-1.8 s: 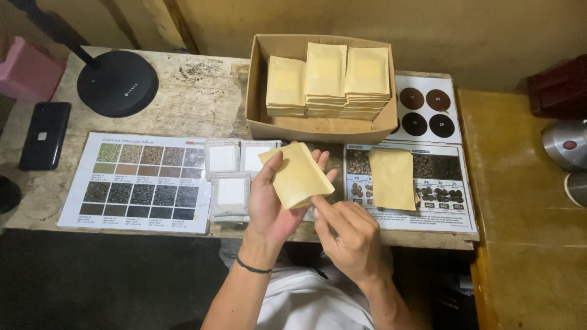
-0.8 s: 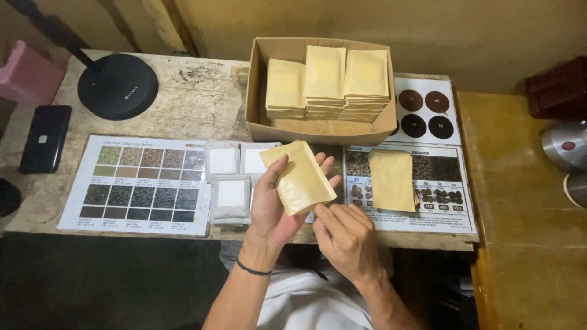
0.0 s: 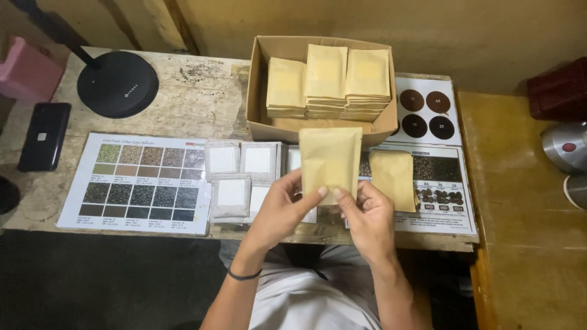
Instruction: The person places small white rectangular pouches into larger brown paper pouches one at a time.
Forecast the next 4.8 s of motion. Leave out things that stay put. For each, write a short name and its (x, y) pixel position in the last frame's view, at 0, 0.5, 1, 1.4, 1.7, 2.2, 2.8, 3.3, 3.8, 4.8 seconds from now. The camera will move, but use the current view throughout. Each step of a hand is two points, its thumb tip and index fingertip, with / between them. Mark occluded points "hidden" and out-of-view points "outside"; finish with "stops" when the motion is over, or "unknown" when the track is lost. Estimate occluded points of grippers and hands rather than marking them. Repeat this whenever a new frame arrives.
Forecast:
brown paper pouch: (330, 165) (316, 166) (304, 159) (280, 82) (285, 72) (285, 76) stops
left hand: (332, 189)/(332, 178) (317, 196)/(312, 194) (298, 171)/(294, 180) (271, 96)/(249, 81) (279, 81)/(269, 79) (278, 88)/(276, 86) (307, 106)/(309, 90) (381, 213)/(380, 197) (384, 210)/(377, 197) (372, 196)/(361, 178)
right hand: (336, 192)/(337, 199) (326, 192)/(327, 201) (322, 175)/(327, 181) (334, 134)/(337, 121) (312, 144)/(318, 131) (311, 144)/(316, 131) (356, 149)/(355, 137) (388, 213)/(396, 184) (394, 212)/(398, 188) (439, 199)/(432, 200)

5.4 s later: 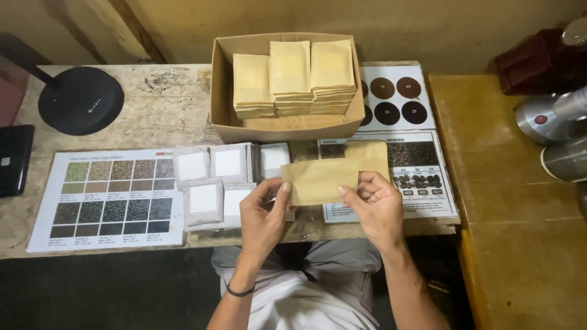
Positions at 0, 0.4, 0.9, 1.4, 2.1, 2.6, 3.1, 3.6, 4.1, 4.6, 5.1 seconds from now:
brown paper pouch: (320, 182) (317, 175) (318, 160) (316, 164) (310, 160) (317, 163) (336, 175) (331, 178) (319, 184) (309, 152) (236, 164)
left hand: (289, 185)/(293, 184) (283, 175)/(288, 174) (331, 187)/(324, 174) (319, 184)/(318, 182) (323, 184)/(322, 185) (337, 191)/(334, 188) (293, 168)/(289, 155) (297, 177)/(298, 177) (281, 165)/(285, 169) (236, 149)/(245, 146) (221, 143)/(223, 130)
right hand: (341, 191)/(350, 182) (341, 181)/(349, 177) (326, 186)/(321, 178) (324, 193)/(324, 182) (337, 184)/(332, 180) (345, 188)/(346, 180) (370, 178)/(365, 173) (365, 174)/(362, 179) (353, 182)/(345, 178) (334, 180)/(324, 180) (232, 207)/(229, 194)

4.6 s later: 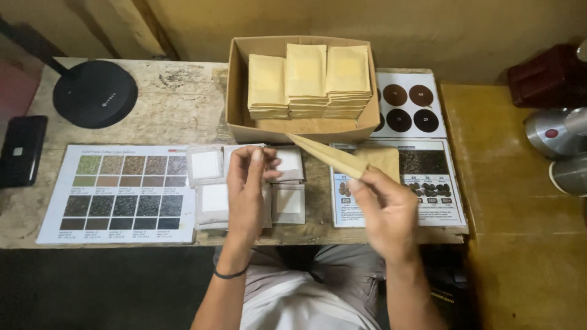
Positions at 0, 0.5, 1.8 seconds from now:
brown paper pouch: (328, 157) (254, 166) (239, 166)
left hand: (257, 151)/(264, 148) (242, 144)/(241, 131) (224, 151)/(223, 132)
right hand: (354, 186)/(344, 186) (254, 209)/(251, 196) (290, 164)/(298, 162)

